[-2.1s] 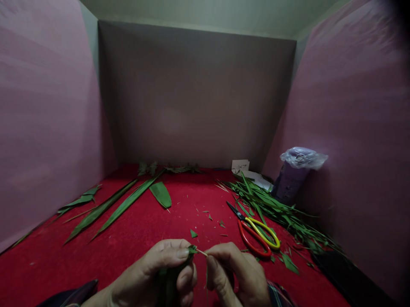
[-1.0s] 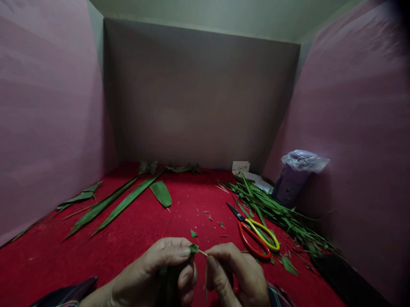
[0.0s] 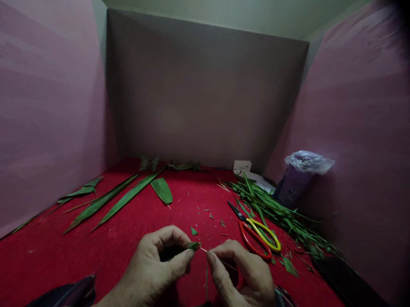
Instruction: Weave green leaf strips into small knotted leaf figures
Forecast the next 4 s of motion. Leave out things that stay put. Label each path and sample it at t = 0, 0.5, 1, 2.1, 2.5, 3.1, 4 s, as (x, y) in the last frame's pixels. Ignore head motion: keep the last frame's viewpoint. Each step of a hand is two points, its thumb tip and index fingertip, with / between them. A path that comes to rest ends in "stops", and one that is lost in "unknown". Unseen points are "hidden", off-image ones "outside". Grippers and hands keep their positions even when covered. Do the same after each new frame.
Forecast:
folded green leaf figure: (192, 246) (192, 251) (192, 252) (196, 260) (196, 258) (193, 247) (194, 249)
left hand: (198, 248)/(189, 254) (198, 254)/(191, 258) (198, 254)/(191, 259) (198, 265)/(199, 274) (191, 261)/(194, 266) (197, 251)/(190, 256) (198, 252)/(191, 257)
right hand: (210, 254)/(211, 269) (210, 254)/(210, 274) (209, 256)/(208, 272) (207, 265)/(205, 275) (208, 263)/(204, 275) (208, 262)/(203, 273) (211, 259)/(205, 270)

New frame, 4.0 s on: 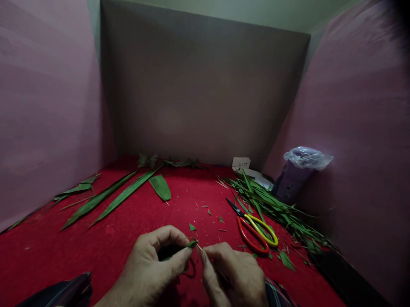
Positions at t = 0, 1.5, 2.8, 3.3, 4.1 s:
right hand: (207, 254)/(201, 265) (208, 257)/(201, 267) (208, 254)/(205, 269) (208, 255)/(205, 273) (208, 255)/(204, 269)

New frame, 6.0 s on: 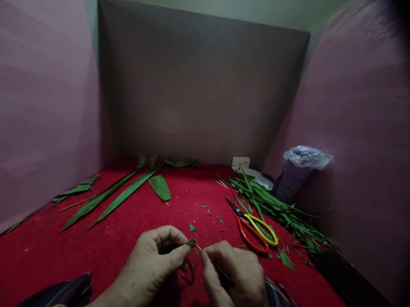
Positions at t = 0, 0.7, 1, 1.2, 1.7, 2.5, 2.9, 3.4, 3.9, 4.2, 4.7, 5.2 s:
folded green leaf figure: (190, 243) (189, 236) (191, 237) (190, 238) (192, 243) (194, 247) (194, 246) (195, 246) (195, 245) (196, 247) stops
thin wooden toothpick: (201, 249) (200, 243) (200, 240) stops
left hand: (195, 244)/(185, 250) (189, 237)/(184, 243) (189, 241)/(186, 241) (189, 241)/(184, 244) (193, 246)/(183, 244) (197, 250)/(185, 249) (198, 250)/(186, 249) (199, 250)/(187, 250) (198, 250)/(188, 248) (201, 252)/(189, 252) stops
right hand: (209, 253)/(206, 268) (203, 251)/(195, 252) (202, 245)/(197, 248) (207, 242)/(202, 252) (205, 239)/(202, 260) (204, 243)/(201, 266) (201, 245)/(200, 264) (202, 244)/(201, 262) (201, 246)/(199, 266) (201, 247)/(200, 267) (201, 251)/(201, 270) (202, 250)/(200, 268)

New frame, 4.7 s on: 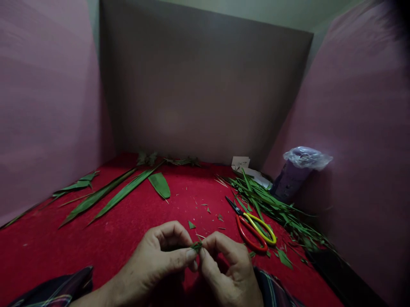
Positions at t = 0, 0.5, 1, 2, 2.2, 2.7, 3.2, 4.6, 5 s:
right hand: (201, 248)/(200, 267) (202, 247)/(200, 265) (203, 247)/(200, 266) (203, 249)/(199, 267) (203, 248)/(200, 267) (203, 247)/(199, 266) (202, 247)/(199, 264) (199, 243)/(198, 259) (202, 241)/(204, 255)

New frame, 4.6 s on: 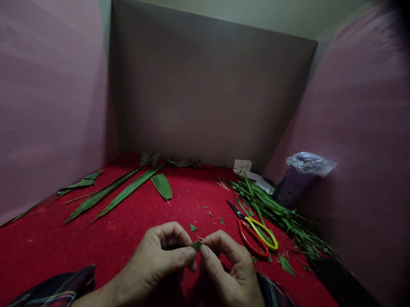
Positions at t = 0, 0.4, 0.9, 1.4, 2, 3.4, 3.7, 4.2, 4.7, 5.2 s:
folded green leaf figure: (196, 245) (195, 244) (195, 243) (195, 243) (190, 234) (192, 233) (192, 233) (193, 232) (195, 235) (197, 237)
left hand: (199, 251)/(189, 251) (199, 248)/(188, 249) (199, 248)/(187, 251) (197, 247)/(186, 248) (195, 241)/(184, 243) (196, 238)/(190, 242) (195, 236)/(189, 240) (198, 236)/(190, 240) (200, 238)/(191, 240) (201, 241)/(192, 242)
right hand: (202, 245)/(200, 261) (205, 243)/(207, 257) (205, 238)/(206, 257) (208, 235)/(205, 258) (201, 237)/(197, 241) (203, 233)/(201, 236) (201, 231)/(201, 238) (201, 229)/(199, 239) (199, 237)/(200, 249) (198, 239)/(199, 252)

